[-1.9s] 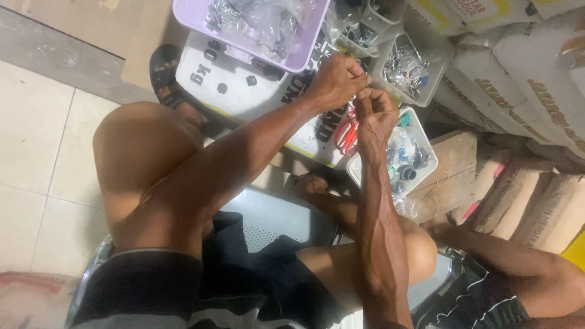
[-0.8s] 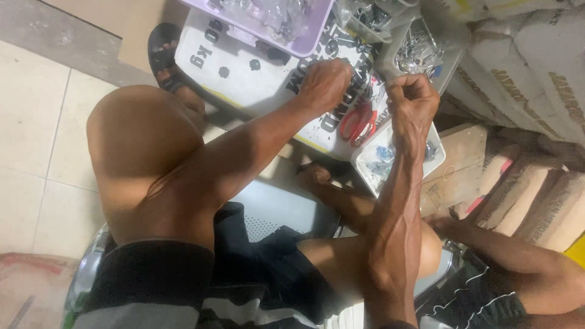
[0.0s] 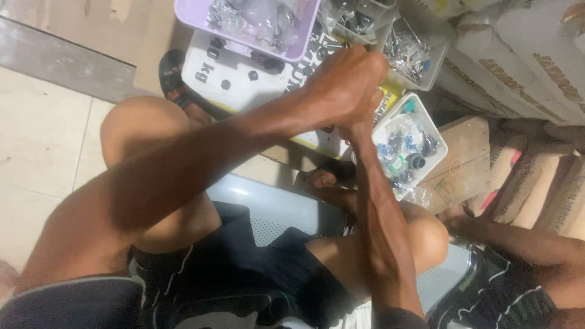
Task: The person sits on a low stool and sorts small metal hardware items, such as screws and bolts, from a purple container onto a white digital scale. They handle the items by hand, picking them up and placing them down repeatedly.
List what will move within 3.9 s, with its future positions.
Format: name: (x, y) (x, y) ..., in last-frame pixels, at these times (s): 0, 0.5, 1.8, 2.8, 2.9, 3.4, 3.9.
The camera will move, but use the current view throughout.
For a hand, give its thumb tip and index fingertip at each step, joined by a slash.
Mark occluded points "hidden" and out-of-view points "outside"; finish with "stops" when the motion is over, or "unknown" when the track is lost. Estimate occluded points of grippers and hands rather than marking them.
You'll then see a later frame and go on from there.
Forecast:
left hand: (373, 87)/(399, 82) (375, 75)/(367, 93) (352, 52)/(353, 57) (365, 60)/(366, 58) (371, 61)/(371, 58) (355, 81)/(352, 75) (364, 69)/(360, 69)
right hand: (339, 102)/(348, 99) (395, 87)/(394, 85) (365, 97)/(367, 96) (367, 71)/(365, 73) (368, 69)/(366, 73) (356, 77)/(353, 86) (366, 80)/(359, 88)

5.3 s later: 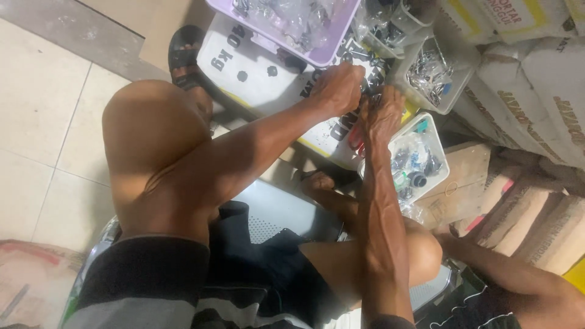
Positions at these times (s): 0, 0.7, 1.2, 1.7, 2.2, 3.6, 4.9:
left hand: (344, 81)/(349, 94) (369, 79)/(366, 95) (373, 77)/(372, 83) (362, 76)/(359, 89) (348, 76)/(350, 93) (375, 90)/(368, 94) (366, 79)/(362, 89)
right hand: (369, 100)/(383, 80) (393, 92)/(396, 83) (389, 98)/(381, 94) (387, 106)/(387, 106) (379, 104)/(375, 96) (372, 97)/(371, 101) (370, 84)/(373, 72)

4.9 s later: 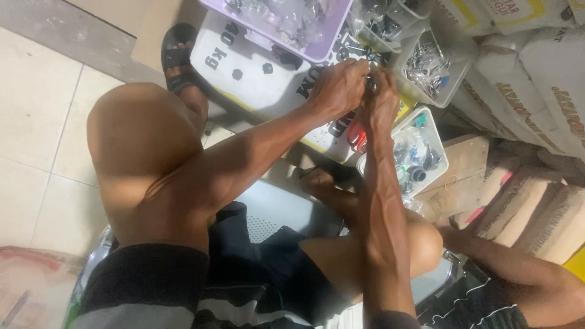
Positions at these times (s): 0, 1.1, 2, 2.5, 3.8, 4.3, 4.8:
left hand: (363, 75)/(360, 85) (396, 76)/(385, 102) (399, 81)/(393, 83) (381, 93)/(381, 91) (401, 44)/(402, 61) (380, 65)/(380, 83) (393, 80)/(390, 80)
right hand: (368, 80)/(370, 68) (419, 103)/(421, 93) (406, 97)/(413, 89) (387, 112)/(391, 107) (369, 93)/(369, 90) (407, 84)/(404, 83) (391, 84)/(398, 83)

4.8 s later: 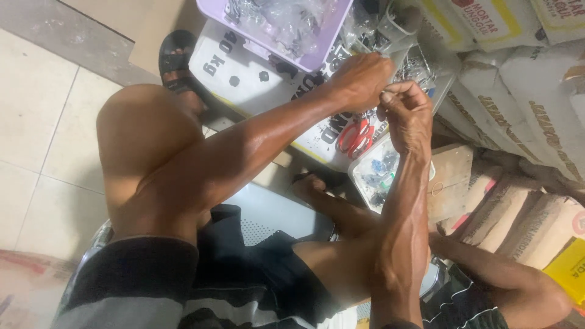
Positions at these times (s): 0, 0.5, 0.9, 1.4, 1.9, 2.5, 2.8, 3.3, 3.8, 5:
left hand: (384, 90)/(381, 90) (382, 74)/(383, 73) (371, 77)/(373, 86) (383, 42)/(381, 56) (381, 46)/(378, 58) (369, 75)/(367, 94) (356, 87)/(358, 98) (372, 82)/(373, 76) (360, 94)/(363, 96) (399, 67)/(401, 76)
right hand: (382, 95)/(389, 94) (388, 87)/(389, 83) (381, 105)/(385, 96) (361, 119)/(359, 110) (343, 98)/(346, 99) (394, 88)/(396, 88) (379, 99)/(383, 98) (370, 95)/(374, 95) (382, 113)/(381, 115) (343, 86)/(345, 87)

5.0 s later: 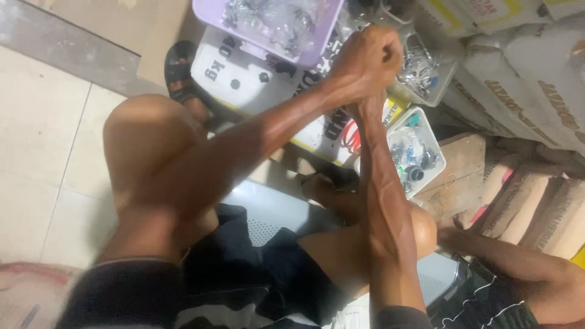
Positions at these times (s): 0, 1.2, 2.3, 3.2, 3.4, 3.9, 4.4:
left hand: (394, 56)/(397, 65) (366, 75)/(368, 83) (366, 38)/(365, 57) (368, 60)/(366, 76) (369, 57)/(362, 77) (346, 92)/(351, 98) (387, 89)/(366, 78)
right hand: (342, 81)/(343, 82) (375, 80)/(378, 77) (379, 100)/(369, 98) (385, 64)/(388, 63) (387, 68)/(388, 68) (359, 92)/(362, 87) (369, 90)/(373, 86)

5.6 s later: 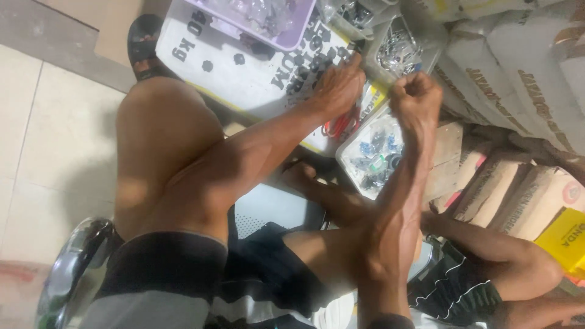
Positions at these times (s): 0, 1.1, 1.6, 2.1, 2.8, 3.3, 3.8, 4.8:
small metal screw: hidden hidden (358, 66) (350, 78) (350, 66) hidden hidden hidden
left hand: (356, 76)/(360, 76) (360, 61)/(358, 69) (320, 87)/(321, 87) (349, 65)/(344, 69) (354, 53)/(355, 60) (341, 37)/(344, 45) (341, 42)/(341, 53) (338, 51)/(343, 62)
right hand: (398, 94)/(397, 87) (335, 78)/(334, 76) (359, 79)/(359, 80) (358, 87)/(355, 94) (356, 64)/(357, 52) (320, 73)/(335, 48) (336, 70)/(336, 75) (340, 93)/(341, 97)

